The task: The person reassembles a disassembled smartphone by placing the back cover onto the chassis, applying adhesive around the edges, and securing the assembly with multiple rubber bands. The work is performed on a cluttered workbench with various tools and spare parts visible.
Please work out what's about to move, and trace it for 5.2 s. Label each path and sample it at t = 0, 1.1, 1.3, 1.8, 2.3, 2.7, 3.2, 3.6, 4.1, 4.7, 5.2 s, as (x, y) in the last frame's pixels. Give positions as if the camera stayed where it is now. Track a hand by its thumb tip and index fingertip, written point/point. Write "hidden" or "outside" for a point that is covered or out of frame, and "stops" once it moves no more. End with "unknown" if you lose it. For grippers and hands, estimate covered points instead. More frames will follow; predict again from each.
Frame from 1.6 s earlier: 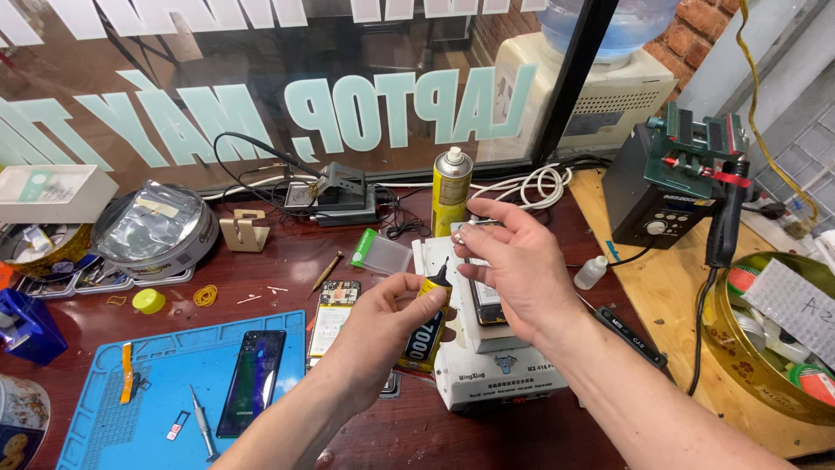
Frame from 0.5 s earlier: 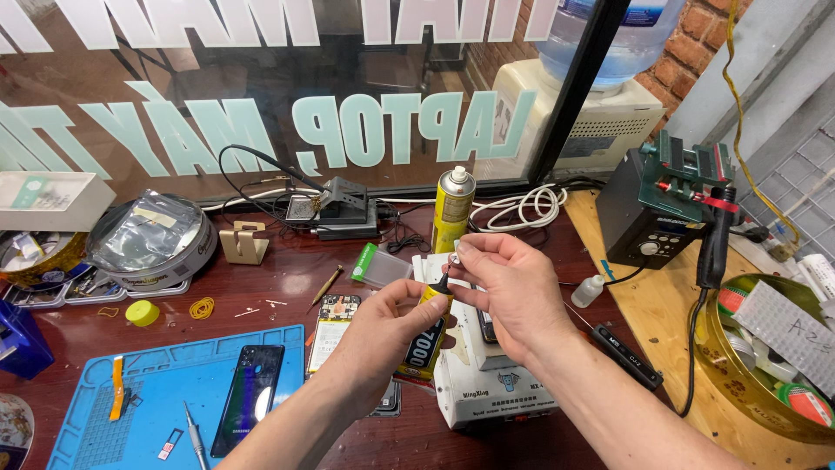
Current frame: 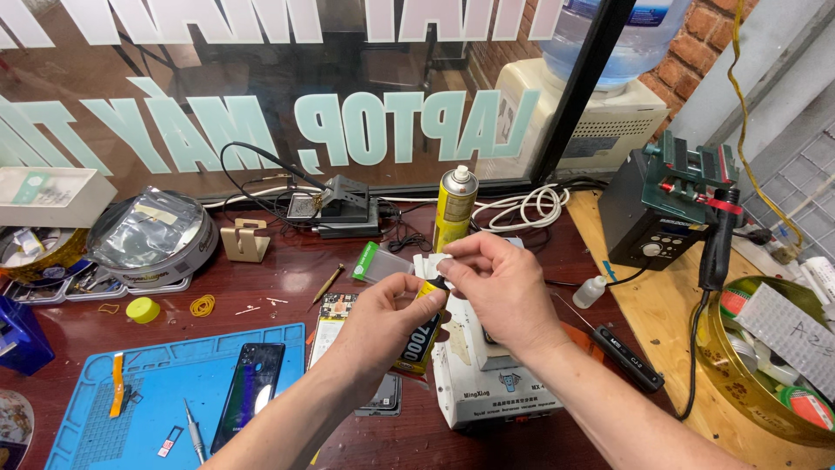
yellow and black T-7000 glue tube: (419, 334) (303, 296) (241, 284) (161, 341) (172, 349) stops
small white glue cap: (440, 262) (342, 288) (265, 266) (150, 324) (144, 331) stops
glossy dark blue phone back cover: (248, 396) (248, 396) (248, 396) (248, 396) (251, 390) (447, 283) (513, 288) stops
left hand: (441, 294)/(440, 301) (359, 306)/(349, 294) (283, 287)/(274, 282) (251, 345)/(234, 348) (265, 363)/(258, 354) (397, 253)/(408, 262) (467, 276)/(450, 263) (468, 283)/(449, 259) (470, 288)/(447, 261) (470, 288)/(436, 261) (472, 289)/(438, 263)
right hand: (449, 260)/(447, 252) (374, 271)/(388, 291) (384, 282)/(393, 277) (387, 363)/(396, 352) (379, 338)/(377, 333) (476, 261)/(471, 257) (499, 277)/(508, 261) (497, 285)/(508, 271) (497, 288)/(507, 275) (486, 283)/(497, 283) (490, 282)/(500, 286)

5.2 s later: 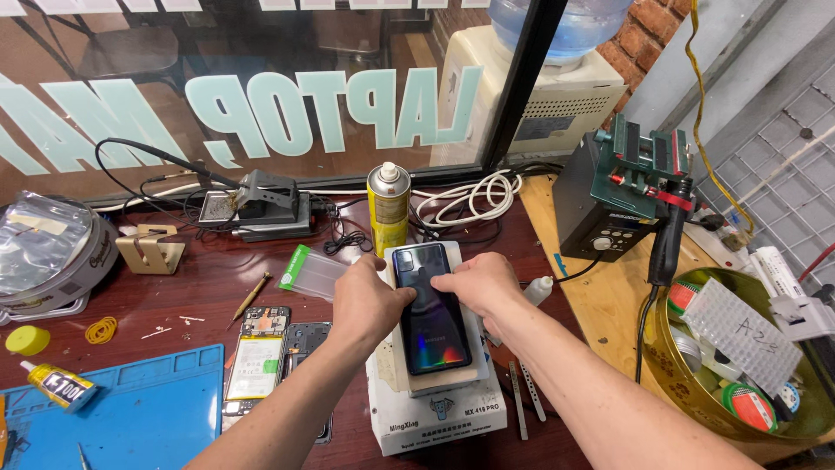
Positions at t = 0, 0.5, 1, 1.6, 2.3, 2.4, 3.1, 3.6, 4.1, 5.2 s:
glossy dark blue phone back cover: (431, 308) (430, 299) (458, 257) (443, 256) (219, 321) (190, 328) (183, 326) (209, 327) (239, 336) outside
smartphone chassis: (431, 311) (430, 299) (465, 260) (452, 264) (192, 335) (157, 343) (152, 335) (189, 334) (225, 343) outside
left hand: (413, 293)/(378, 264) (417, 269)/(393, 247) (416, 176)/(419, 181) (422, 289)/(422, 267) (264, 251)/(279, 249) (238, 240)/(260, 239) (262, 276)/(270, 253) (257, 263)/(267, 250) (248, 249)/(272, 252) outside/(17, 334)
right hand: (434, 282)/(446, 285) (436, 270)/(440, 266) (454, 208)/(442, 208) (435, 218)/(422, 229) (297, 269)/(293, 264) (280, 276)/(278, 268) (276, 280)/(274, 262) (280, 267)/(274, 259) (295, 269)/(292, 267) (170, 315)/(170, 305)

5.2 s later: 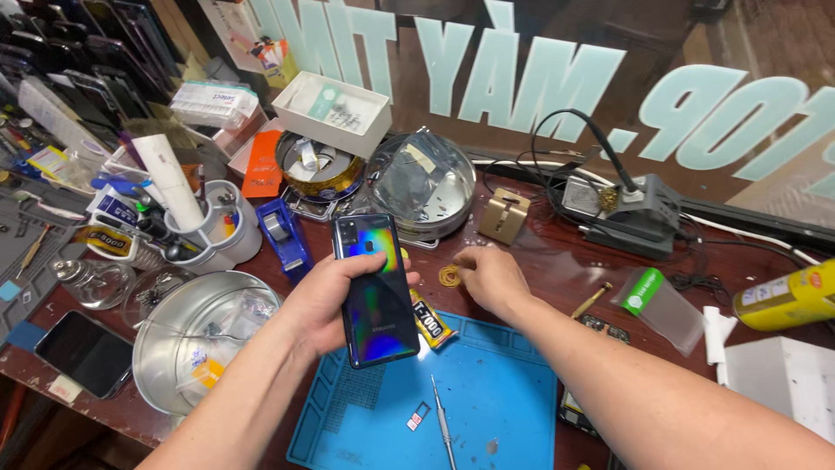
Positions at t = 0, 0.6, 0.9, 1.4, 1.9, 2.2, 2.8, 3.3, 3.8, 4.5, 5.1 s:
glossy dark blue phone back cover: (376, 290) (399, 299) (452, 299) (433, 297) (378, 294) (386, 291) (551, 314) (790, 412) outside outside outside
smartphone chassis: (376, 290) (399, 299) (452, 299) (433, 297) (378, 294) (386, 291) (551, 314) (790, 412) outside outside outside
yellow rubber band: hidden hidden hidden hidden hidden hidden (662, 282) (822, 375) outside outside outside
left hand: (382, 255)/(399, 256) (408, 265)/(432, 272) (458, 251)/(484, 256) (440, 242)/(468, 256) (374, 250)/(401, 254) (387, 246)/(417, 258) (566, 262)/(596, 286) (818, 349)/outside outside outside outside
right hand: (461, 273)/(457, 262) (474, 266)/(479, 269) (506, 219)/(500, 223) (514, 225)/(511, 219) (458, 284)/(466, 273) (469, 268)/(477, 270) (677, 283)/(673, 285) (833, 392)/outside outside outside outside

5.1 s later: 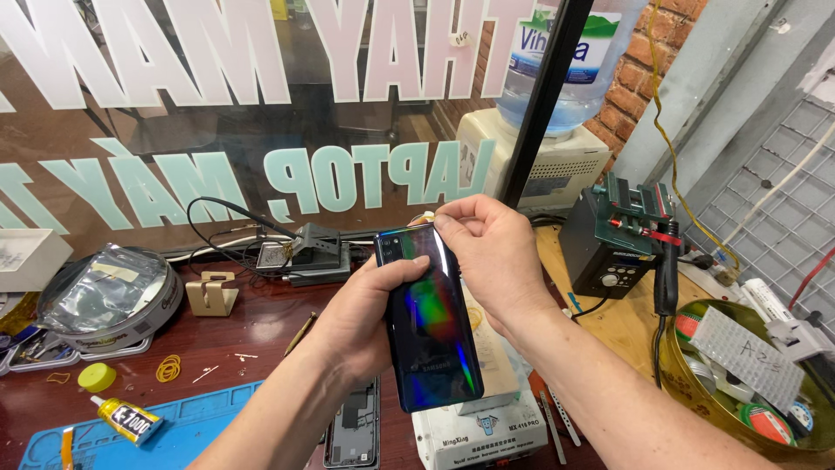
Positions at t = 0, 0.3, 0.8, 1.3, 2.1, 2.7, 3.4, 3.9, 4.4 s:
glossy dark blue phone back cover: (428, 317) (422, 319) (355, 259) (399, 282) (410, 290) (417, 293) (402, 318) (387, 318) (382, 326)
smartphone chassis: (428, 317) (422, 319) (355, 259) (399, 282) (410, 290) (417, 293) (402, 318) (387, 318) (382, 326)
yellow rubber band: (423, 219) (419, 223) (368, 248) (406, 271) (415, 283) (417, 289) (409, 305) (383, 289) (364, 329)
left hand: (423, 261)/(432, 249) (420, 270)/(424, 253) (323, 214)/(334, 212) (342, 240)/(357, 229) (351, 261)/(364, 249) (362, 266)/(371, 255) (353, 279)/(369, 284) (386, 316)/(396, 307) (377, 294)/(386, 296)
right hand: (438, 218)/(435, 219) (436, 226)/(431, 226) (429, 306)/(432, 312) (466, 293)/(452, 283) (475, 284)/(466, 273) (475, 290)/(474, 283) (458, 302)/(446, 308) (463, 276)/(461, 275) (468, 324)/(471, 324)

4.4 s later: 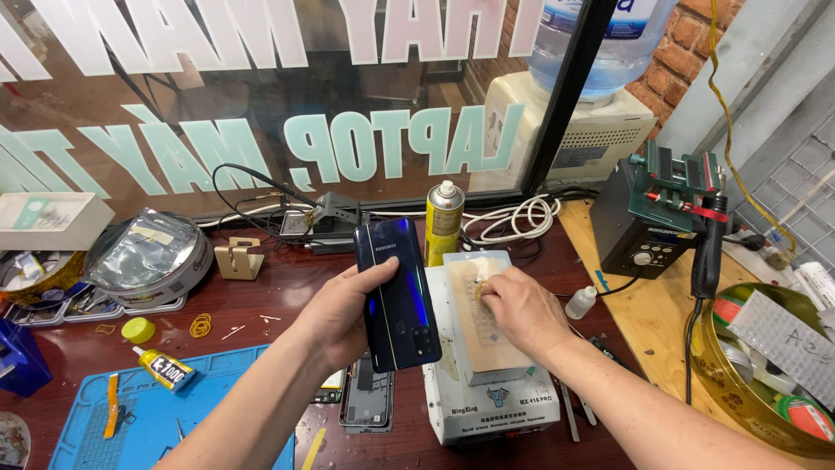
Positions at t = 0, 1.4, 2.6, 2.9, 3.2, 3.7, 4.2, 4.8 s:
glossy dark blue phone back cover: (398, 295) (391, 256) (439, 269) (442, 268) (440, 268) (435, 255) (432, 265) (390, 262)
smartphone chassis: (398, 295) (391, 256) (439, 269) (442, 268) (440, 268) (435, 255) (432, 265) (390, 262)
yellow rubber band: (380, 298) (378, 267) (439, 283) (442, 281) (440, 280) (439, 261) (436, 270) (394, 271)
yellow rubber band: (480, 285) (409, 237) (440, 251) (443, 249) (441, 247) (432, 234) (428, 243) (392, 244)
left hand: (393, 263)/(402, 266) (354, 189)/(365, 192) (369, 228)/(403, 236) (368, 229)/(394, 215) (368, 224)/(393, 223) (380, 271)/(395, 258) (380, 286)/(394, 272) (340, 254)/(355, 256)
right hand: (487, 298)/(490, 297) (458, 270)/(457, 282) (505, 257)/(491, 248) (505, 254)/(491, 245) (507, 251)/(493, 243) (500, 244)/(491, 243) (502, 247)/(496, 242) (501, 277)/(501, 270)

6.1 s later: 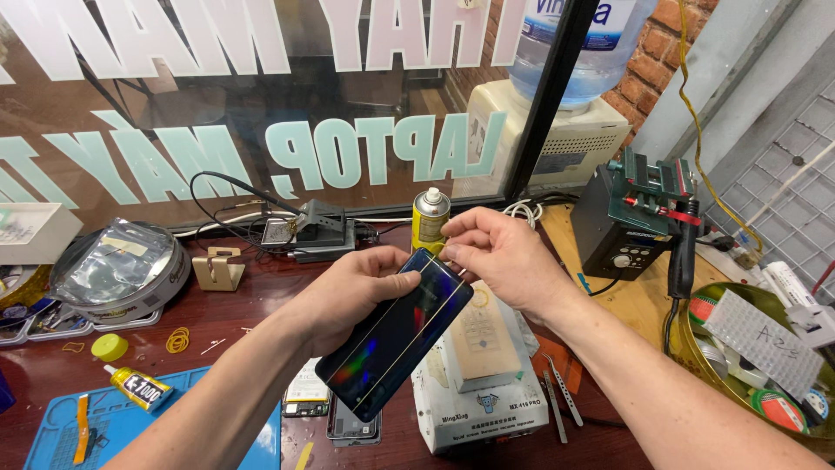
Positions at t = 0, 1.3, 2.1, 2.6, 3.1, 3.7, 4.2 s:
glossy dark blue phone back cover: (394, 334) (401, 359) (399, 330) (412, 333) (414, 308) (395, 302) (414, 304)
smartphone chassis: (394, 334) (401, 359) (399, 330) (412, 333) (414, 308) (395, 302) (414, 304)
yellow rubber band: (407, 345) (404, 361) (378, 328) (398, 331) (398, 307) (379, 302) (395, 303)
yellow rubber band: (374, 324) (374, 338) (417, 334) (435, 334) (434, 309) (413, 302) (431, 306)
yellow rubber band: (433, 256) (444, 279) (418, 263) (426, 267) (421, 244) (395, 242) (425, 236)
left hand: (420, 277)/(427, 278) (431, 290)/(439, 300) (395, 259)/(404, 253) (396, 258)/(412, 251) (410, 284)/(419, 280) (395, 292)/(403, 279) (411, 292)/(424, 282)
right hand: (450, 250)/(443, 234) (440, 241)/(438, 256) (460, 266)/(448, 256) (458, 266)/(444, 274) (480, 245)/(475, 250) (479, 304)/(484, 302) (436, 290)/(428, 296)

